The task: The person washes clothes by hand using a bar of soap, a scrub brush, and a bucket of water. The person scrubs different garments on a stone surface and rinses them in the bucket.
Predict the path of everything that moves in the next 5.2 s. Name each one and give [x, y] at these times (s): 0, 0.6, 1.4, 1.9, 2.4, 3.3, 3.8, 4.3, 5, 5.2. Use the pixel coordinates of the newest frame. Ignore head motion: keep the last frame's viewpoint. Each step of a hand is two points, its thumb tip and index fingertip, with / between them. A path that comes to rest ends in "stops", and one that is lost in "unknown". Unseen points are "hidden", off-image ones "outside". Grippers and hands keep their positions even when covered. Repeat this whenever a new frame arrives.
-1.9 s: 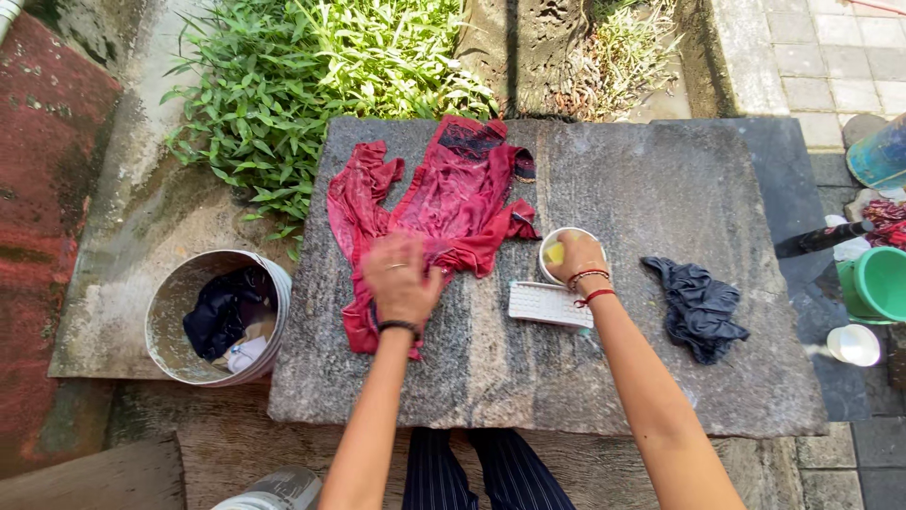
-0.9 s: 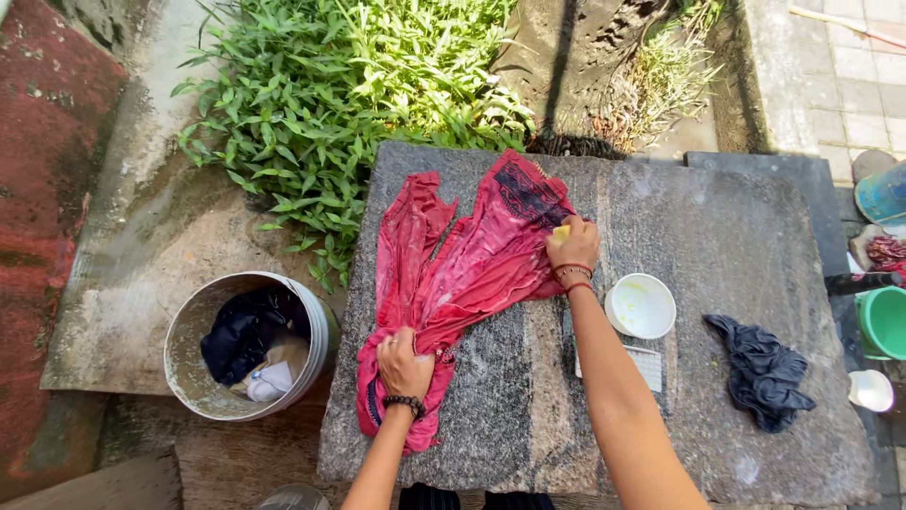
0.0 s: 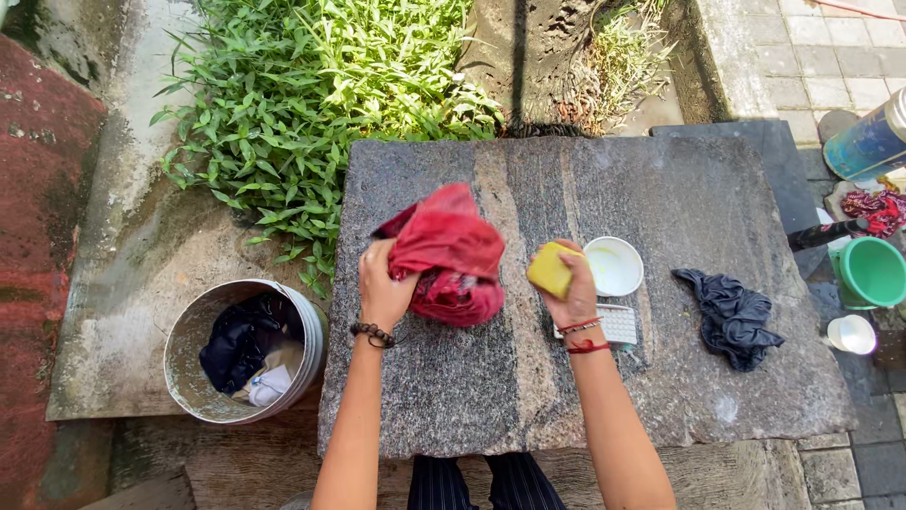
red garment: [450, 258] [438, 283] [435, 298] [472, 333] [686, 330] [723, 352] stops
yellow soap bar: [552, 269] [472, 263] [584, 250] [627, 272] stops
large shiny navy pants: [246, 340] [246, 340] [246, 340] [246, 340] [246, 340] [246, 340] [246, 340] [319, 357] [290, 368] [271, 379]
left hand: [420, 267]/[395, 239] [420, 247]/[418, 247] [384, 278]/[385, 283] [440, 328]/[439, 322] [664, 331]/[652, 313] [354, 376]/[331, 354] [237, 435]/[229, 427] [297, 412]/[293, 412] [287, 412]/[253, 397] [310, 400]/[246, 371]
right hand: [564, 256]/[560, 242] [453, 267]/[458, 251] [573, 251]/[587, 243] [558, 349]/[564, 305] [693, 348]/[703, 326] [437, 382]/[436, 355] [296, 404]/[292, 388] [324, 396]/[303, 371] [295, 375]/[296, 374] [279, 365]/[271, 360]

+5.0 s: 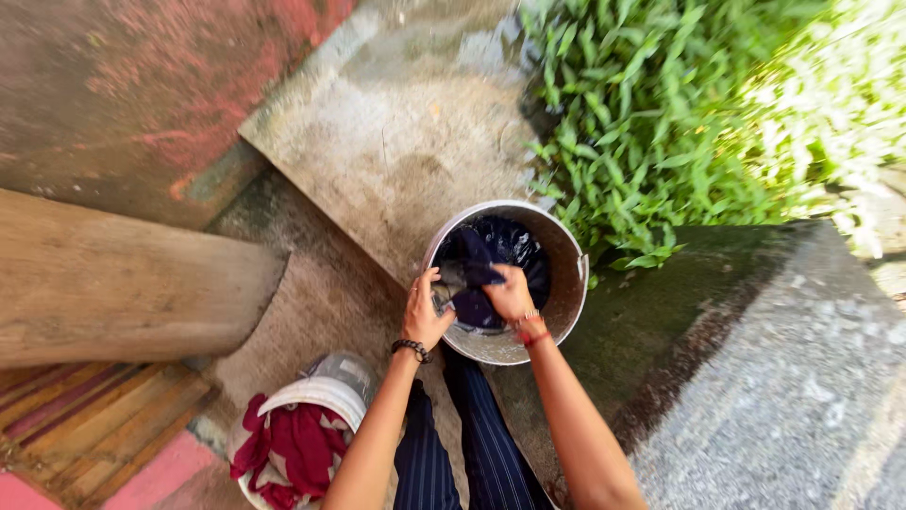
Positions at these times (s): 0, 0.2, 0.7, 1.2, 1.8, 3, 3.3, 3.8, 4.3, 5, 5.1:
large shiny navy pants: [488, 272] [531, 306] outside outside [780, 371] [804, 335] [828, 382] outside [826, 404] outside [871, 397]
left hand: [453, 307]/[437, 268] [489, 321]/[462, 245] [773, 216]/[778, 193] outside [692, 355]/[692, 300] [745, 319]/[791, 307] [764, 351]/[805, 341] [801, 355]/[803, 330] [754, 396]/[754, 371] outside [728, 360]/[738, 361]
right hand: [482, 280]/[480, 277] [547, 297]/[543, 284] outside outside [765, 474]/[857, 425] [765, 364]/[795, 355] outside outside [813, 440]/[814, 438] outside outside/[880, 503]

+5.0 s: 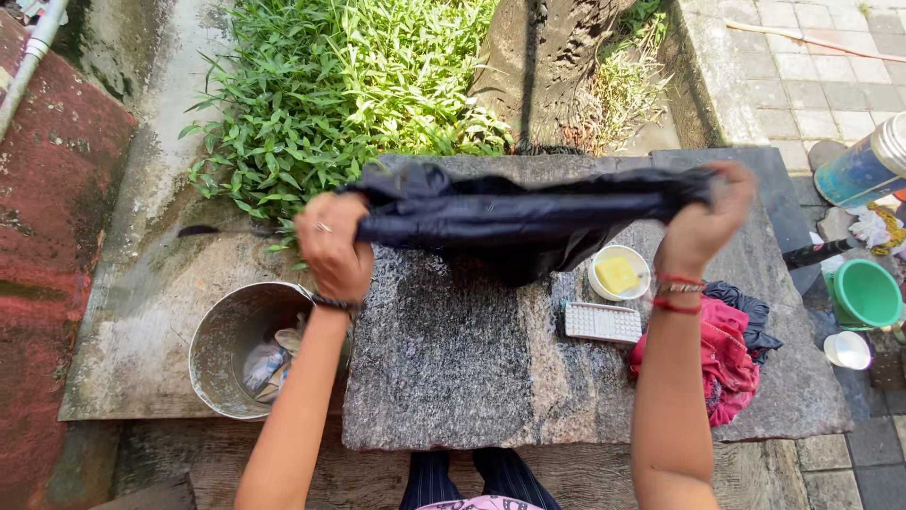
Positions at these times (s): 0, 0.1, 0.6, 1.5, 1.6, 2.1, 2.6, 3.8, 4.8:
large shiny navy pants: [517, 215] [467, 257] [467, 277] [472, 266] [471, 268] [465, 266] [449, 257] [439, 252] [459, 248]
left hand: [360, 225]/[364, 216] [387, 304]/[396, 299] [422, 306]/[407, 287] [416, 310]/[410, 307] [414, 310]/[406, 306] [406, 259]/[393, 273] [344, 186]/[348, 198] [386, 240]/[385, 236] [441, 256]/[435, 246]
right hand: [682, 203]/[690, 180] [587, 290]/[585, 292] [501, 330]/[510, 306] [436, 258]/[444, 243] [427, 254]/[424, 244] [438, 285]/[435, 257] [526, 238]/[531, 249] [497, 257]/[504, 244] [603, 36]/[600, 48]

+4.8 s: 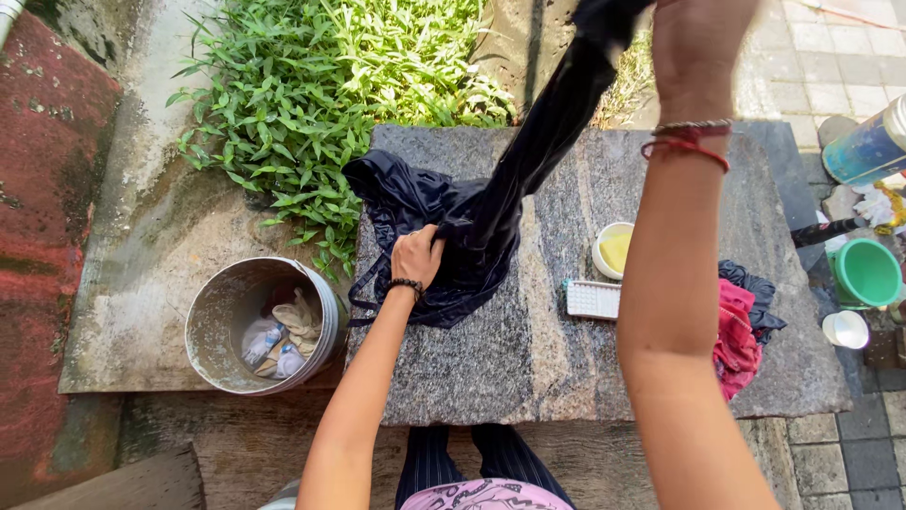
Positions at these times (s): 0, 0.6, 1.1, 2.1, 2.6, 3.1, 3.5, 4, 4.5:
yellow soap bar: [614, 251] [614, 251] [614, 251] [614, 251] [614, 251] [614, 251] [616, 222] [604, 217] [460, 202]
large shiny navy pants: [460, 234] [440, 237] [457, 221] [454, 232] [497, 145] [462, 236] [453, 230] [445, 246] [445, 255]
left hand: [441, 241]/[435, 230] [436, 326]/[424, 297] [422, 252]/[425, 238] [327, 196]/[330, 202] [315, 138]/[315, 123] [378, 330]/[374, 315] [481, 297]/[466, 243] [459, 320]/[445, 311] [460, 337]/[445, 328]
right hand: [623, 0]/[619, 13] [515, 206]/[518, 216] [474, 285]/[479, 219] [567, 248]/[594, 235] [677, 153]/[704, 124] [563, 323]/[561, 306] [596, 234]/[616, 223] [598, 241]/[614, 222] [463, 248]/[467, 231]

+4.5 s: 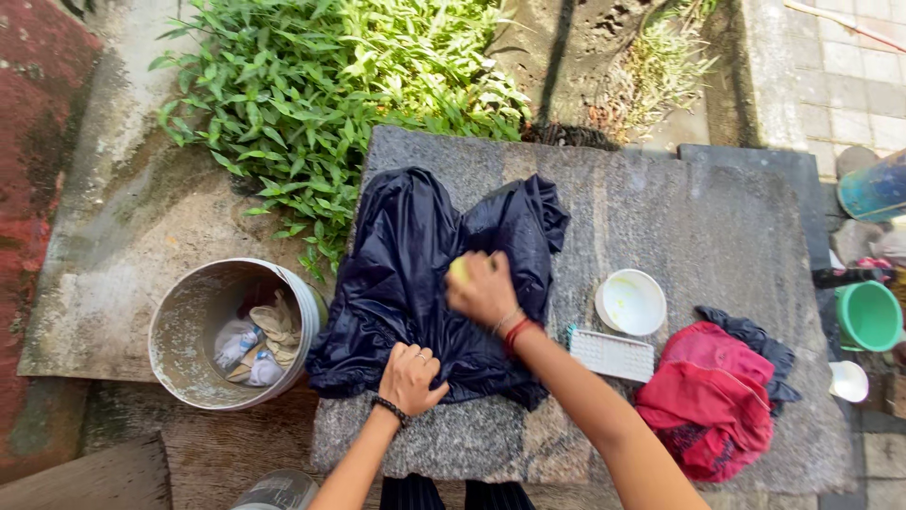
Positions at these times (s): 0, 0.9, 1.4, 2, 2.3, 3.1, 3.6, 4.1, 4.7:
yellow soap bar: [462, 272] [420, 294] [434, 316] [459, 317] [513, 251] [519, 257] [481, 276] [461, 304] [571, 294]
large shiny navy pants: [439, 290] [437, 288] [433, 287] [429, 296] [431, 280] [415, 275] [421, 289] [423, 293] [433, 287]
left hand: [447, 383]/[430, 374] [441, 384]/[426, 373] [437, 387]/[423, 376] [438, 384]/[428, 371] [442, 316]/[435, 292] [428, 357]/[415, 353] [419, 361]/[410, 365] [419, 366]/[410, 367] [528, 262]/[523, 253]
right hand: [460, 283]/[466, 265] [414, 330]/[428, 311] [438, 342]/[443, 320] [459, 332]/[460, 307] [494, 270]/[509, 248] [478, 286]/[491, 266] [460, 294]/[475, 277] [451, 323]/[459, 301] [574, 293]/[577, 269]

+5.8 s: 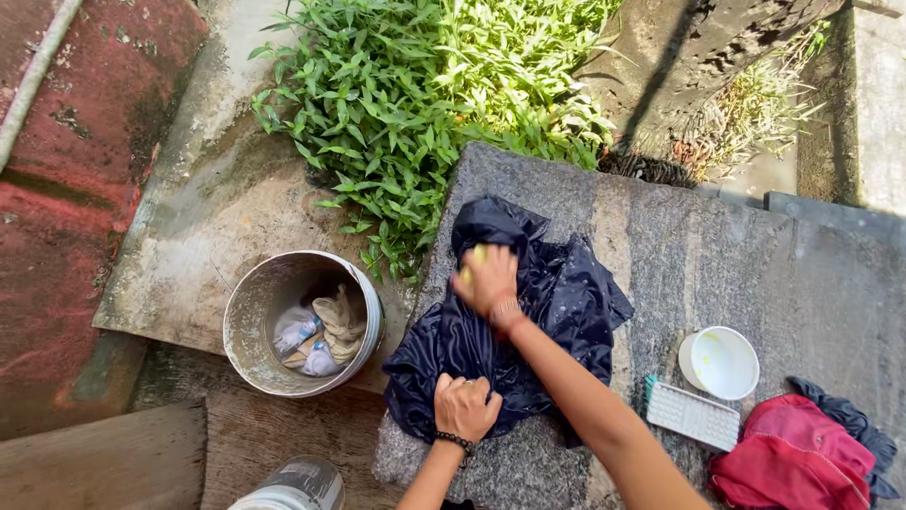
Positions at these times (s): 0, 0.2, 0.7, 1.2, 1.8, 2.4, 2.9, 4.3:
yellow soap bar: [473, 264] [461, 328] [490, 329] [594, 292] [470, 300] [496, 259] [551, 265] [565, 279]
large shiny navy pants: [507, 326] [512, 328] [518, 317] [515, 345] [511, 353] [514, 350] [509, 354] [522, 292]
left hand: [497, 390]/[482, 400] [501, 395]/[487, 403] [481, 333]/[467, 330] [512, 280]/[510, 266] [495, 366]/[491, 344] [497, 379]/[495, 361] [475, 422]/[458, 374] [500, 289]/[487, 272]
right hand: [453, 288]/[467, 275] [452, 343]/[457, 325] [485, 345]/[488, 316] [583, 287]/[589, 265] [456, 318]/[463, 298] [482, 276]/[495, 265] [535, 271]/[544, 254] [536, 295]/[553, 274]

